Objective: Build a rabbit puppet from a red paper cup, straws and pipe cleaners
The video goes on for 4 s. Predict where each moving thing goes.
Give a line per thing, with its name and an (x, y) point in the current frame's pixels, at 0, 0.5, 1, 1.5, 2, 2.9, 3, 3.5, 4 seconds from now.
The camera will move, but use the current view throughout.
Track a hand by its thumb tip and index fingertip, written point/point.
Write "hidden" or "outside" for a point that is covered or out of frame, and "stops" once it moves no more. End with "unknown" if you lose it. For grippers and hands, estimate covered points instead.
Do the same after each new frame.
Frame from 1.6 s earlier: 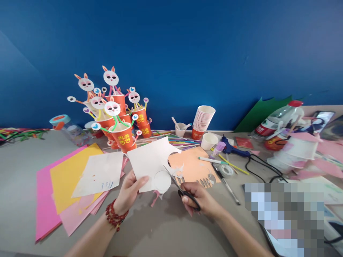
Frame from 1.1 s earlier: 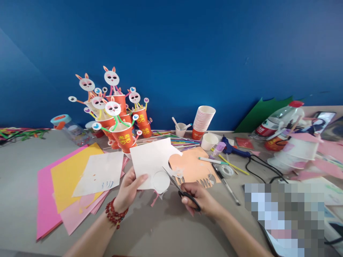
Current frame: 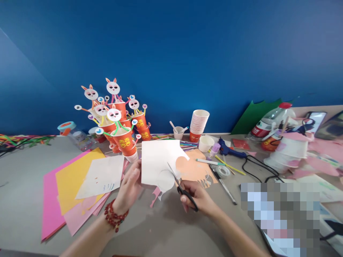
white paper sheet: (161, 163) (166, 158) (169, 155) (170, 154) (171, 153) (173, 151) (174, 151) (174, 152) (176, 154)
left hand: (143, 169)/(150, 160) (169, 175)/(171, 184) (169, 173)/(170, 185) (168, 173)/(168, 187) (168, 171)/(168, 186) (166, 167)/(166, 179) (166, 167)/(166, 177) (165, 167)/(165, 177) (167, 169)/(164, 181)

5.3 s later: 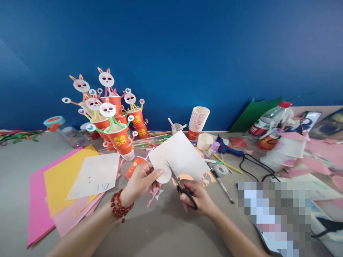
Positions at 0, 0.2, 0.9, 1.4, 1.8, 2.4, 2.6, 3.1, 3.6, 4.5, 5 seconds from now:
white paper sheet: (178, 157) (180, 158) (180, 161) (181, 163) (175, 158) (180, 164) (181, 165) (182, 166) (183, 166) (186, 170) (188, 172)
left hand: (164, 168)/(160, 178) (164, 168)/(160, 176) (162, 168)/(159, 175) (161, 166)/(158, 173) (159, 167)/(153, 177) (165, 174)/(161, 181) (166, 176)/(164, 181) (166, 175)/(164, 181) (166, 175)/(164, 181) (166, 172)/(167, 177) (165, 173)/(164, 177)
right hand: (179, 196)/(187, 197) (179, 196)/(184, 197) (179, 196)/(185, 198) (178, 195)/(180, 200) (179, 192)/(176, 202) (181, 198)/(179, 199) stops

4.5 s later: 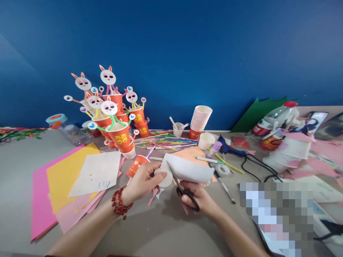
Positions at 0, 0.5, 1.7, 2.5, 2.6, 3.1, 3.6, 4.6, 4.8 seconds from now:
white paper circle: hidden hidden (163, 169) (166, 175) (166, 175) (166, 175) (166, 174) stops
left hand: (167, 171)/(168, 176) (166, 172)/(165, 176) (170, 169)/(167, 175) (173, 176)/(166, 183) (173, 176)/(166, 183) (172, 176)/(166, 183) (172, 174)/(165, 183) (170, 173)/(164, 181) (170, 173)/(164, 181)

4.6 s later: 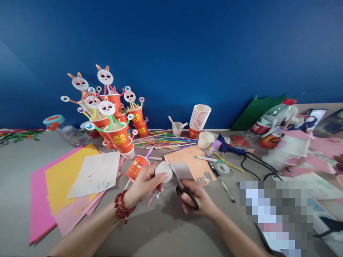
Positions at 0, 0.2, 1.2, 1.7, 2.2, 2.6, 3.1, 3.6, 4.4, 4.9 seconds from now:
white paper sheet: (182, 171) (182, 171) (180, 172) (182, 175) (180, 176) (180, 176) (180, 177) (179, 182) (177, 181) (176, 181)

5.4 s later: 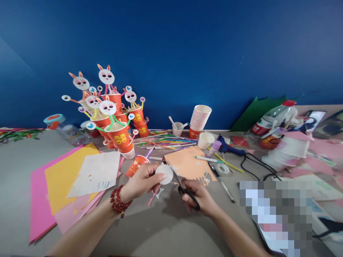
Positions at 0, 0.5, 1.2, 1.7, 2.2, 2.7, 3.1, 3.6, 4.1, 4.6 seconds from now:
black-handled scissors: (182, 187) (182, 187) (181, 188) (182, 188) (182, 186) (200, 176) (178, 191) (214, 187) (210, 184) (211, 187)
white paper sheet: (177, 181) (176, 181) (175, 182) (175, 182) (173, 184) (167, 173) stops
white paper circle: (165, 174) (164, 173) (163, 175) (164, 176) (163, 175) (158, 161) (152, 153) (153, 173) (160, 193) (151, 180)
left hand: (166, 174)/(162, 183) (166, 173)/(161, 182) (166, 174)/(158, 184) (166, 176)/(158, 185) (164, 176)/(159, 183) (159, 160)/(160, 165) (152, 152)/(153, 157) (153, 172)/(150, 181) (160, 190)/(154, 199) (152, 180)/(154, 189)
right hand: (182, 196)/(187, 198) (181, 196)/(188, 197) (180, 199)/(187, 198) (182, 199)/(187, 199) (182, 194)/(187, 197) (195, 175)/(189, 172) (182, 189)/(182, 185) (215, 191)/(220, 199) (216, 190)/(216, 187) (181, 163)/(183, 159)

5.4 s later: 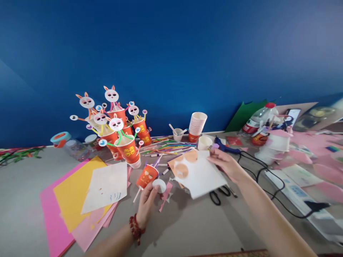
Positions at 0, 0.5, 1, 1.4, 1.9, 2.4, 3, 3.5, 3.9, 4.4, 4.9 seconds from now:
white paper sheet: (197, 173) (186, 207) (187, 211) stops
white paper circle: (159, 186) (167, 192) (173, 192) (182, 196) (183, 190) (184, 188) (183, 188) hidden hidden hidden hidden
small pink paper strip: (166, 193) (166, 193) (166, 193) (166, 193) (166, 193) hidden hidden (186, 191) (185, 185) (182, 185) (183, 184)
left hand: (158, 185)/(162, 188) (165, 190)/(168, 193) (174, 192)/(174, 195) (177, 200)/(178, 194) (179, 215)/(184, 201) (161, 195)/(169, 187) (160, 195)/(165, 192) (176, 186)/(169, 188) (179, 185)/(175, 190) (175, 182)/(173, 188) (179, 185)/(176, 189)
right hand: (207, 158)/(207, 156) (180, 182)/(176, 179) (182, 194)/(180, 190) (188, 194)/(184, 192) (186, 192)/(181, 190) (184, 192)/(180, 185) (186, 193)/(180, 187) (183, 197)/(182, 185) (184, 185)/(185, 189) (185, 183)/(188, 190) (186, 186)/(189, 193)

